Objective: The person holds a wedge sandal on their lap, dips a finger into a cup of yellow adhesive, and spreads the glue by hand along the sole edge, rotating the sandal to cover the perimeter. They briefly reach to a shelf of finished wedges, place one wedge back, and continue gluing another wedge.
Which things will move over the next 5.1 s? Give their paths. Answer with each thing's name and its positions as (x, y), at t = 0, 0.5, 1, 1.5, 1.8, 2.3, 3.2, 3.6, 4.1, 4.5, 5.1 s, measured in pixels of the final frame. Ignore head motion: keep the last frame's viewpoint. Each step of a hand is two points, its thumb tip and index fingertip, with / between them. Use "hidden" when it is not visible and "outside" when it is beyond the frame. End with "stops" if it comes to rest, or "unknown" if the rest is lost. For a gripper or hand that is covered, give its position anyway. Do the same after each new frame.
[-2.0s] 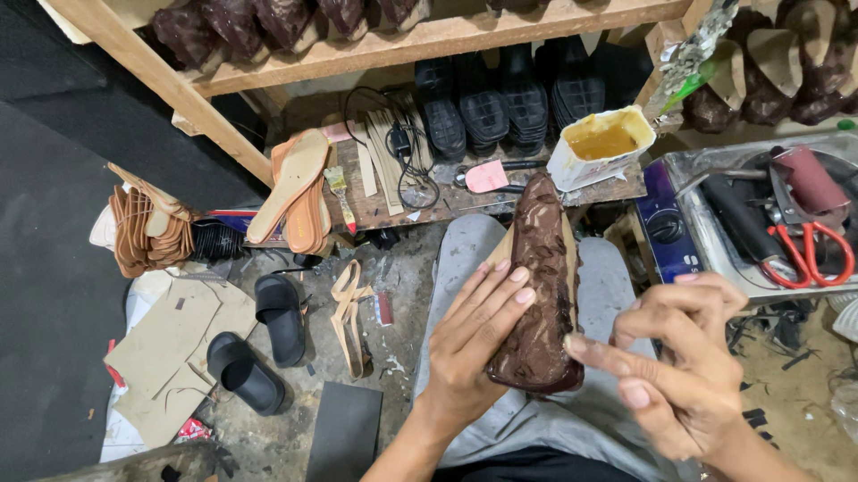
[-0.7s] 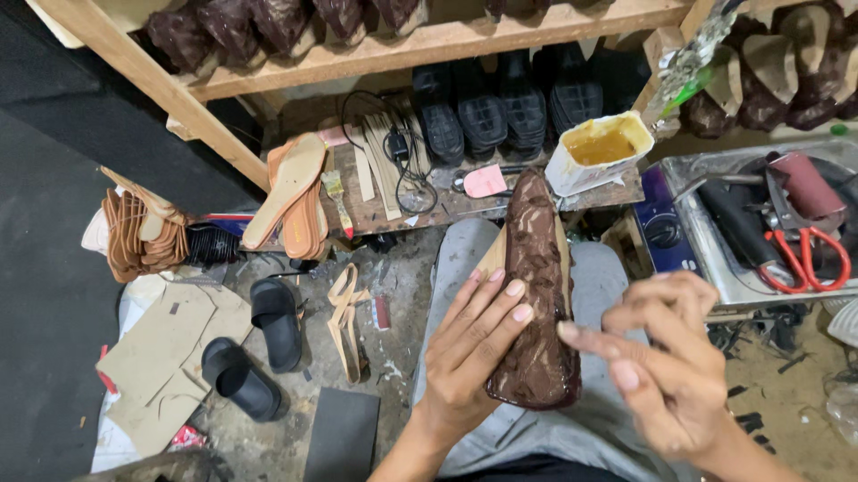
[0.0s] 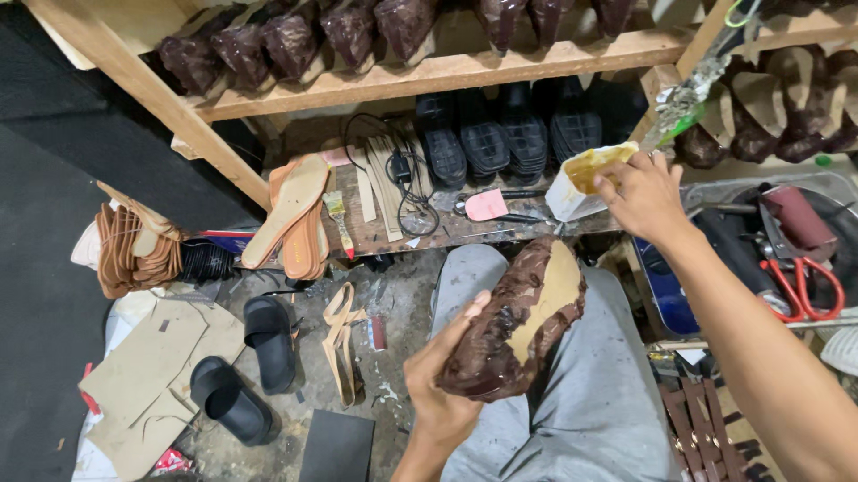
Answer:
brown wedge shoe with tan sole: (517, 321) (516, 306) (533, 313) (537, 325) (546, 334) (552, 355) (559, 381) (559, 386) (556, 389) (555, 396) (481, 382)
left hand: (498, 354)/(478, 307) (513, 345)/(496, 307) (530, 355)/(516, 316) (521, 362)/(519, 319) (526, 368)/(526, 322) (532, 389)/(532, 327) (557, 424)/(539, 332) (562, 426)/(543, 340) (560, 424)/(546, 346) (538, 416)/(528, 349) (411, 336)/(444, 316)
right hand: (597, 184)/(600, 178) (652, 262)/(598, 267) (624, 389)/(569, 334) (637, 394)/(573, 345) (633, 408)/(571, 351) (631, 416)/(580, 353) (627, 410)/(580, 351) (621, 410)/(581, 356) (610, 409)/(581, 357) (588, 399)/(565, 353) (604, 180)/(604, 166)

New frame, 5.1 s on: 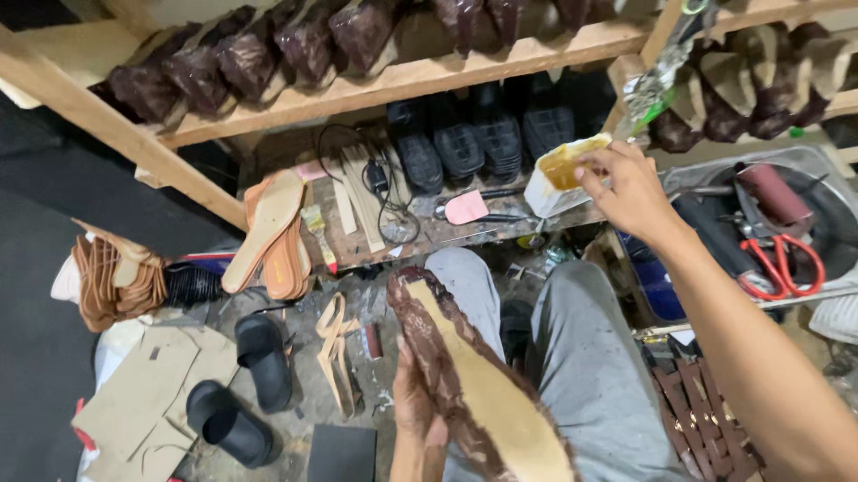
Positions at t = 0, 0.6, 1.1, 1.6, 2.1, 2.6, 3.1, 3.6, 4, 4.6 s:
brown wedge shoe with tan sole: (476, 384) (338, 408) (279, 362) (291, 344) (344, 347) (408, 384) (472, 367) (504, 358) (507, 364) (514, 368)
left hand: (402, 345)/(434, 321) (323, 371)/(342, 344) (283, 340)/(293, 320) (284, 317)/(300, 291) (334, 312)/(358, 284) (397, 363)/(429, 347) (434, 324)/(467, 310) (452, 320)/(462, 278) (466, 322)/(466, 279) (470, 328)/(470, 286)
right hand: (582, 171)/(580, 157) (617, 283)/(640, 251) (491, 288)/(513, 242) (469, 280)/(484, 232) (487, 280)/(512, 231) (529, 285)/(546, 240) (563, 184)/(580, 178) (603, 251)/(570, 237) (569, 345)/(526, 271) (554, 349)/(528, 291)

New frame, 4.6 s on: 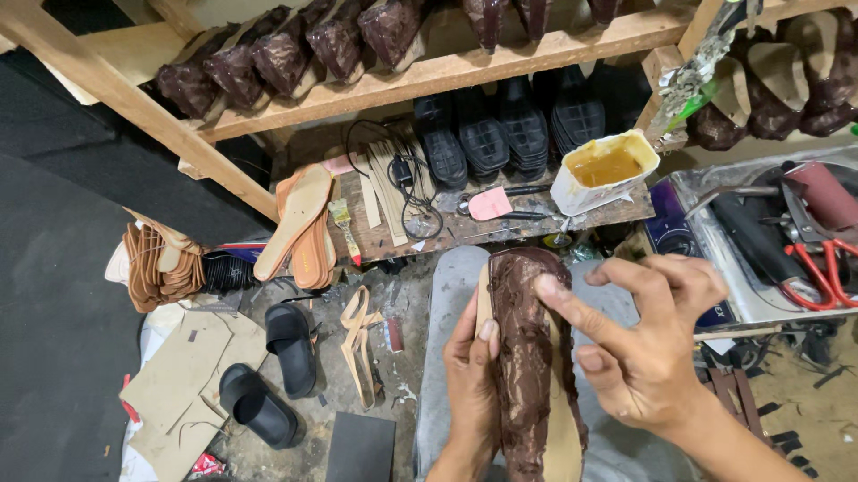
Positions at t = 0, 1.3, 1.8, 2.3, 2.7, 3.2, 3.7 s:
brown wedge shoe with tan sole: (534, 367) (519, 365) (490, 359) (518, 359) (514, 355) (520, 358) (521, 363)
left hand: (489, 324)/(491, 283) (468, 322)/(511, 314) (450, 330)/(489, 317) (474, 329)/(486, 295) (470, 325)/(489, 288) (471, 327)/(495, 287) (479, 330)/(497, 292)
right hand: (573, 349)/(549, 289) (577, 320)/(552, 288) (599, 176)/(628, 178) (601, 325)/(546, 276) (579, 362)/(545, 295) (566, 359)/(533, 302) (578, 381)/(544, 330)

